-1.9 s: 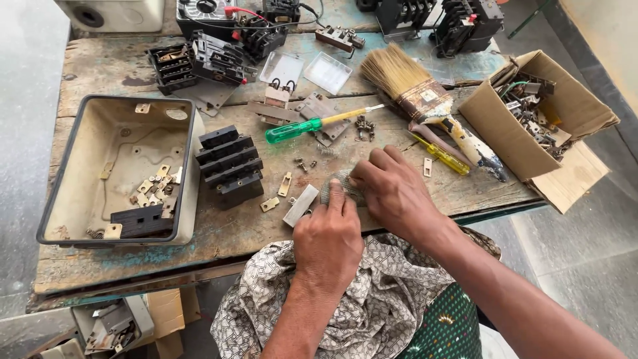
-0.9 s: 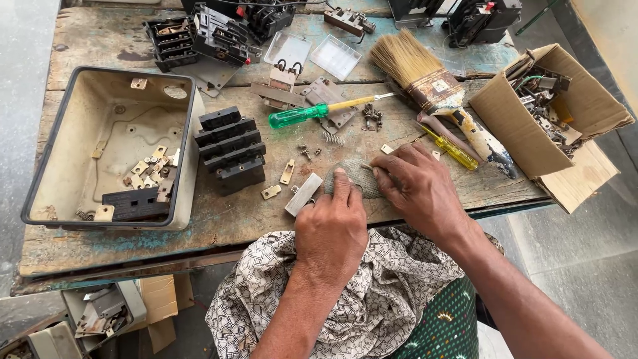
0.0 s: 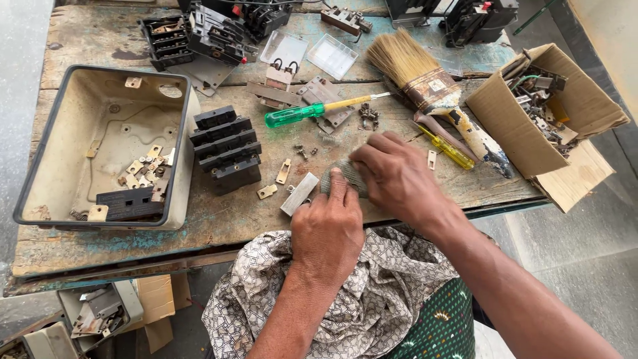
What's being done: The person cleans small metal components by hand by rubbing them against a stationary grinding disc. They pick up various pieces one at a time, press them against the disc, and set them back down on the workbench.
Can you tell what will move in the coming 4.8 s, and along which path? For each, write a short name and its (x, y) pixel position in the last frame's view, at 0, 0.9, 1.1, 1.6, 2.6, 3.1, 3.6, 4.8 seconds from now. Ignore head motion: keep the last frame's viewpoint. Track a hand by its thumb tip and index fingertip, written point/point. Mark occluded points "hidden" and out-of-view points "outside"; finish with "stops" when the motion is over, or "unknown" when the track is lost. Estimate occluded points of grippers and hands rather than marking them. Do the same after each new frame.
right hand: (352, 162)/(355, 160) (352, 176)/(355, 171) (381, 192)/(380, 188) (362, 179)/(364, 173) (370, 177)/(373, 174) (384, 196)/(379, 190) (382, 173)/(377, 174) (379, 181)/(371, 185)

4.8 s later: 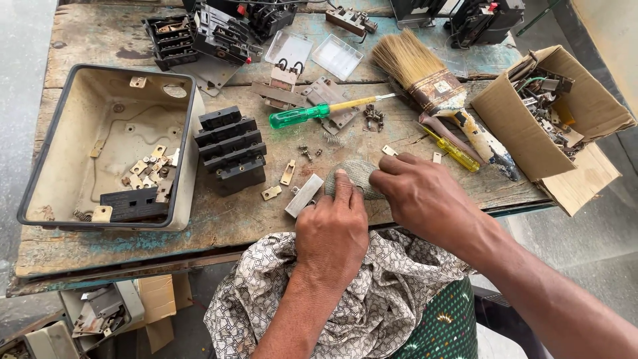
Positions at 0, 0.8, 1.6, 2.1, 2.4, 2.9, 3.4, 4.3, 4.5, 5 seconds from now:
small flat brass contact plate: hidden hidden hidden (370, 172) (390, 168) (379, 174) hidden hidden hidden hidden
right hand: (387, 182)/(380, 186) (367, 187)/(376, 190) (371, 194)/(377, 193) (371, 180)/(366, 173) (387, 176)/(382, 170) (375, 185)/(373, 172) (375, 180)/(371, 171) (375, 189)/(373, 184) (368, 164)/(369, 165) (377, 194)/(377, 188)

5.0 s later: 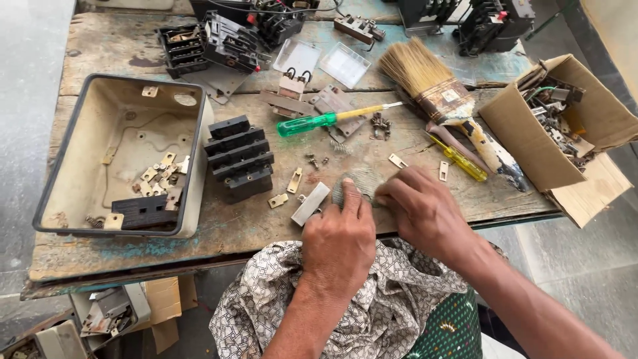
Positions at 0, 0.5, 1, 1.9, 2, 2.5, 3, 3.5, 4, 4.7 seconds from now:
small flat brass contact plate: hidden hidden (388, 185) (384, 198) (384, 198) (415, 165) stops
small slotted brass contact plate: (295, 181) (295, 181) (295, 181) (295, 181) (295, 181) (295, 181) (295, 181) (334, 186) (373, 191) (368, 191)
left hand: (358, 209)/(357, 197) (361, 208)/(357, 203) (384, 209)/(378, 187) (385, 211)/(382, 191) (385, 210)/(383, 188) (362, 211)/(369, 188) (296, 211)/(293, 199) (267, 219)/(266, 193) (336, 225)/(341, 198) (353, 208)/(354, 190)
right hand: (382, 201)/(381, 195) (372, 167)/(374, 165) (407, 186)/(395, 175) (400, 211)/(396, 194) (400, 209)/(396, 190) (439, 160)/(428, 151) (335, 175)/(329, 167) (290, 179)/(294, 172) (387, 187)/(382, 176) (381, 200)/(371, 184)

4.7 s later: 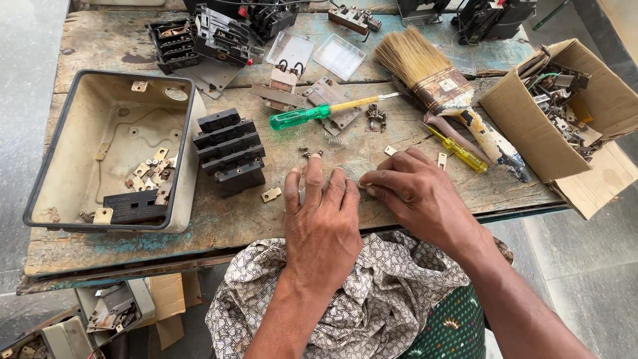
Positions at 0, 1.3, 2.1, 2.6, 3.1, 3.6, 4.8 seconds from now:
right hand: (375, 194)/(365, 179) (384, 192)/(382, 188) (387, 188)/(383, 190) (361, 168)/(361, 171) (357, 167)/(354, 167) (383, 190)/(374, 183) (385, 187)/(372, 171)

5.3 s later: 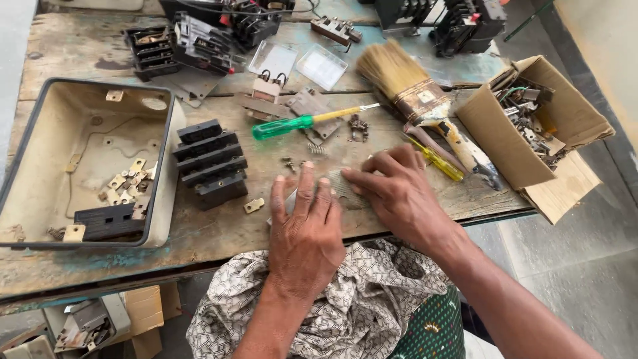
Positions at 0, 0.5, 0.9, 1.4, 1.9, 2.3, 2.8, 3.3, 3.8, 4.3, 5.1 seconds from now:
left hand: (337, 207)/(335, 203) (336, 205)/(335, 198) (333, 205)/(332, 198) (333, 204)/(332, 198) (327, 206)/(326, 213) (328, 206)/(329, 209) stops
right hand: (359, 192)/(349, 175) (354, 188)/(344, 176) (351, 201)/(339, 184) (357, 216)/(347, 195) (342, 203)/(333, 182) (344, 205)/(334, 180) (336, 195)/(329, 174) (342, 197)/(331, 178) (341, 195)/(329, 176) (365, 196)/(364, 182) (365, 200)/(357, 183)

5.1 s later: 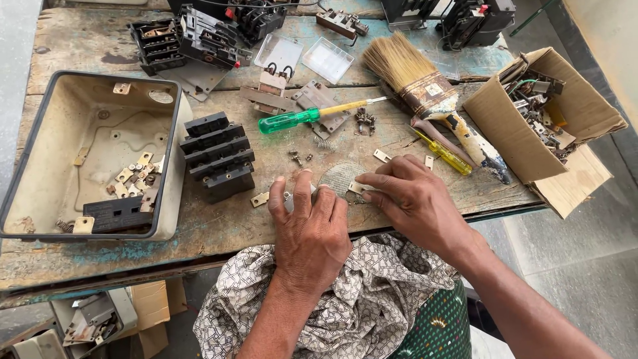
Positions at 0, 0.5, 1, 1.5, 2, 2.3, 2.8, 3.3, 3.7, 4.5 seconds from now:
right hand: (368, 197)/(361, 180) (365, 187)/(360, 172) (363, 201)/(351, 177) (359, 202)/(351, 178) (371, 205)/(362, 186) (353, 196)/(345, 177) (365, 207)/(355, 186) (365, 212)/(356, 191) (364, 207)/(354, 185) (358, 205)/(350, 184)

